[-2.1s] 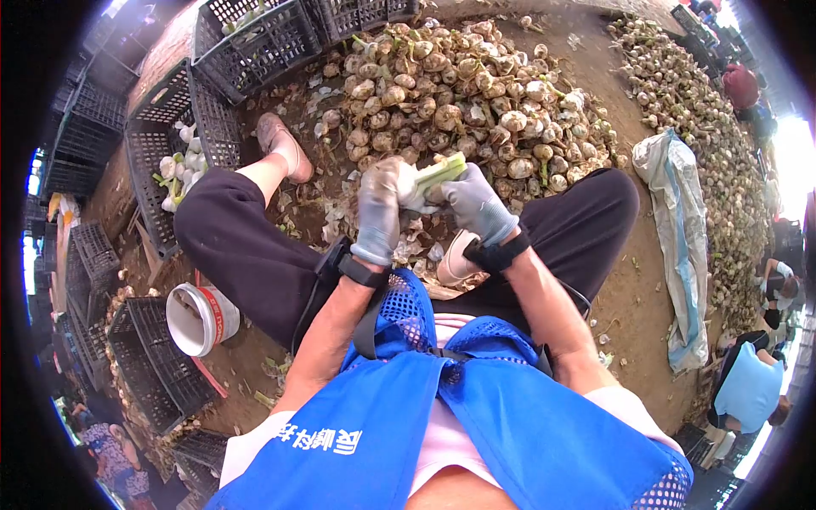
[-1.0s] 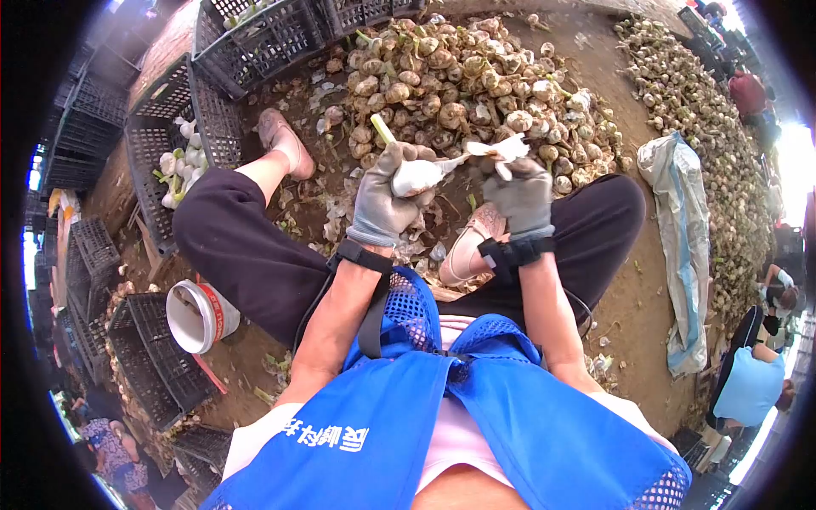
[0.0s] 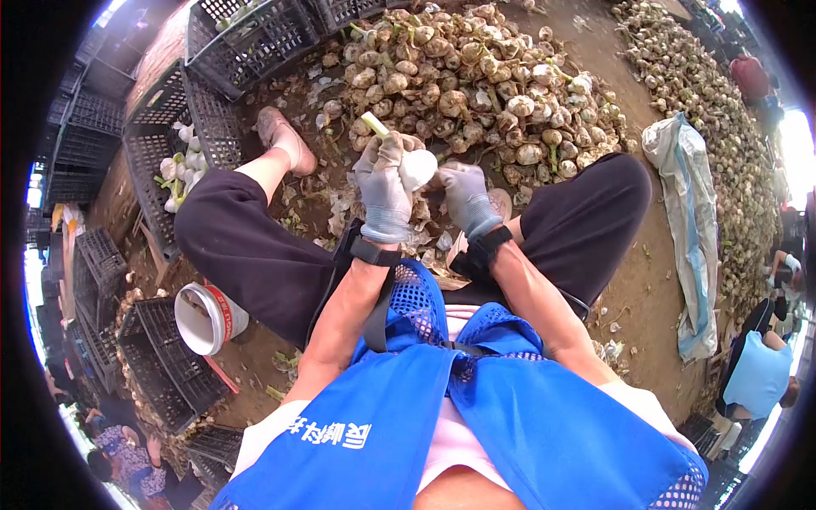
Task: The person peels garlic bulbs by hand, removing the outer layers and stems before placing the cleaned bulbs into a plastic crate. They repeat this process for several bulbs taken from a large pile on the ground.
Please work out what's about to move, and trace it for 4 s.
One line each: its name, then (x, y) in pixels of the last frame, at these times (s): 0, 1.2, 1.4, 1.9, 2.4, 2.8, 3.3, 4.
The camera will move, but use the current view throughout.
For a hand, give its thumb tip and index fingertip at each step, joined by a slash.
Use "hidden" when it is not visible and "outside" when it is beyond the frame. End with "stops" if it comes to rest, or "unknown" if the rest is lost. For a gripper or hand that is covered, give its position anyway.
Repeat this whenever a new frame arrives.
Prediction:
garlic bulb with green stem: (416, 167) (416, 171) (412, 185) (407, 180) (405, 182) (402, 187) (391, 192) (177, 185)
left hand: (390, 134)/(401, 141) (383, 140)/(406, 148) (397, 155)/(413, 160) (383, 149)/(395, 156) (367, 137)/(389, 154) (364, 144)/(379, 158) (351, 142)/(366, 151) (338, 147)/(356, 145)
right hand: (432, 188)/(424, 186) (416, 198)/(415, 197) (426, 205)/(430, 200) (425, 185)/(419, 187) (411, 185)/(399, 187) (408, 190)/(418, 181) (386, 216)/(368, 214) (437, 112)/(452, 100)

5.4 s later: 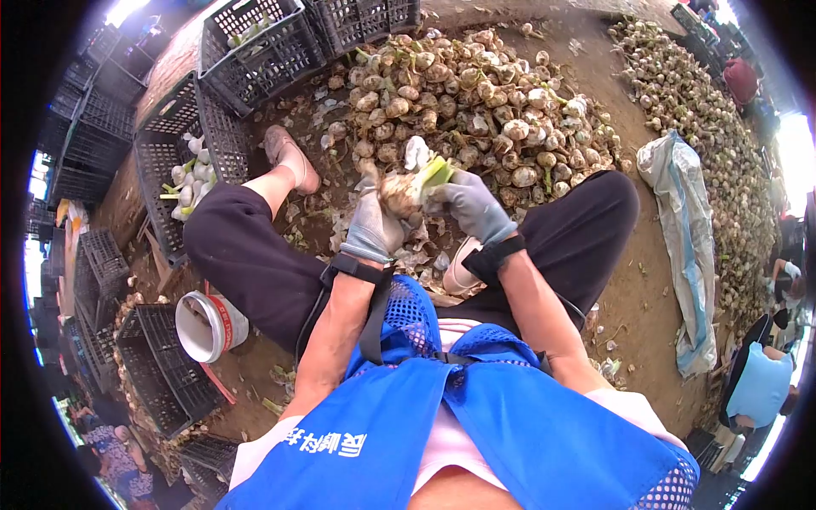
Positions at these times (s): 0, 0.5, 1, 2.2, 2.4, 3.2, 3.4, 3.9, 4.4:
garlic bulb with green stem: (403, 193) (406, 190) (407, 199) (386, 194) (372, 198) (383, 212) (387, 197) (388, 177) (378, 194)
left hand: (366, 168)/(403, 170) (374, 169)/(401, 176) (424, 189)/(400, 179) (361, 173)/(355, 175) (351, 170)/(346, 177) (341, 164)/(341, 175) (332, 163)/(350, 170) (382, 169)/(382, 164) (361, 174)/(380, 167)
right hand: (432, 191)/(423, 181) (436, 192)/(427, 189) (439, 201)/(424, 201) (431, 186)/(426, 176) (406, 196)/(415, 166) (395, 222)/(397, 222) (398, 208)/(392, 203) (405, 191)/(396, 194) (426, 181)/(404, 173)

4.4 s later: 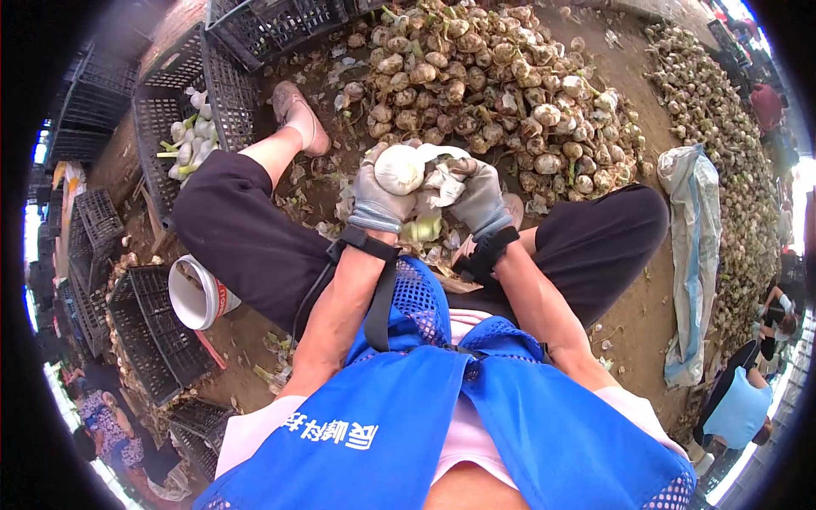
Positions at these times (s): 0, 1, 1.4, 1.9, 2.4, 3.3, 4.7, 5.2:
garlic bulb with green stem: hidden hidden (455, 87) (429, 158) (436, 169) (424, 159) (418, 175) (419, 181)
left hand: (381, 144)/(403, 139) (382, 156)/(394, 155) (392, 152)/(403, 154) (425, 154)/(434, 134) (419, 154)/(427, 140) (415, 149)/(421, 135) (428, 163)/(423, 164) (419, 159)/(419, 157)
right hand: (455, 162)/(432, 150) (394, 32)/(399, 36) (452, 98)/(457, 84) (464, 148)/(456, 145) (458, 158)/(450, 154) (447, 179)/(438, 171) (434, 179)/(433, 165) (441, 168)/(437, 161)

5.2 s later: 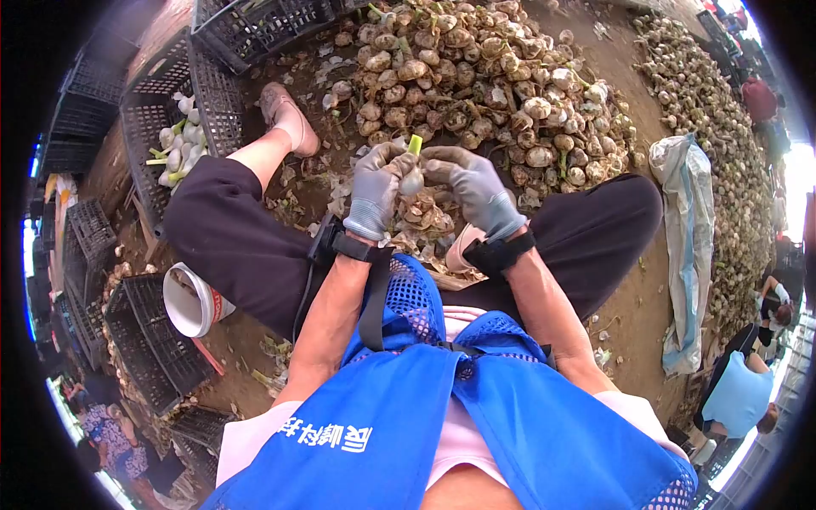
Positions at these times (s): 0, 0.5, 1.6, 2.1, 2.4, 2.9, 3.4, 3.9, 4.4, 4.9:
garlic bulb with green stem: (411, 178) (419, 176) (428, 186) (413, 169) (424, 177) (407, 164) (394, 167) (395, 166) (215, 115) hidden
garlic bulb with green stem: hidden hidden hidden hidden hidden hidden hidden hidden (407, 67) (383, 113)
left hand: (409, 156)/(410, 154) (426, 164)/(421, 163) (419, 153)/(428, 152) (409, 146)/(419, 143) (434, 166)/(429, 162) (391, 143)/(400, 142) (364, 131)/(386, 148) (361, 139)/(383, 148) (206, 145)/(234, 113) (351, 117)/(369, 112)
right hand: (432, 165)/(428, 158) (432, 179)/(435, 162) (450, 173)/(443, 152) (481, 172)/(460, 143) (451, 169)/(444, 146) (436, 189)/(431, 184) (407, 182)/(406, 170) (397, 194)/(394, 192) (421, 94)/(412, 68) (394, 121)/(392, 90)

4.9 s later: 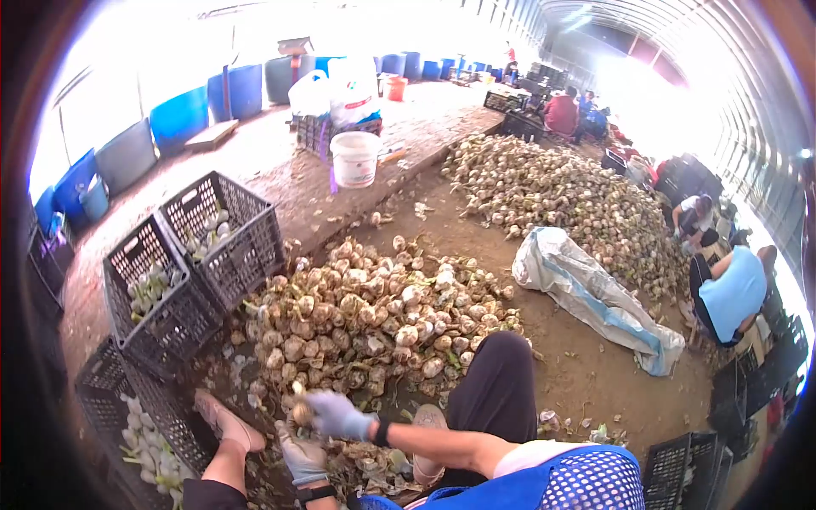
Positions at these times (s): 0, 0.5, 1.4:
garlic bulb with green stem: (302, 411) (349, 434) (360, 440)
left hand: (281, 422)/(291, 412) (343, 430)/(339, 419) (348, 432)/(350, 428)
right hand: (313, 413)/(298, 391) (353, 414)/(347, 417) (365, 431)/(360, 429)

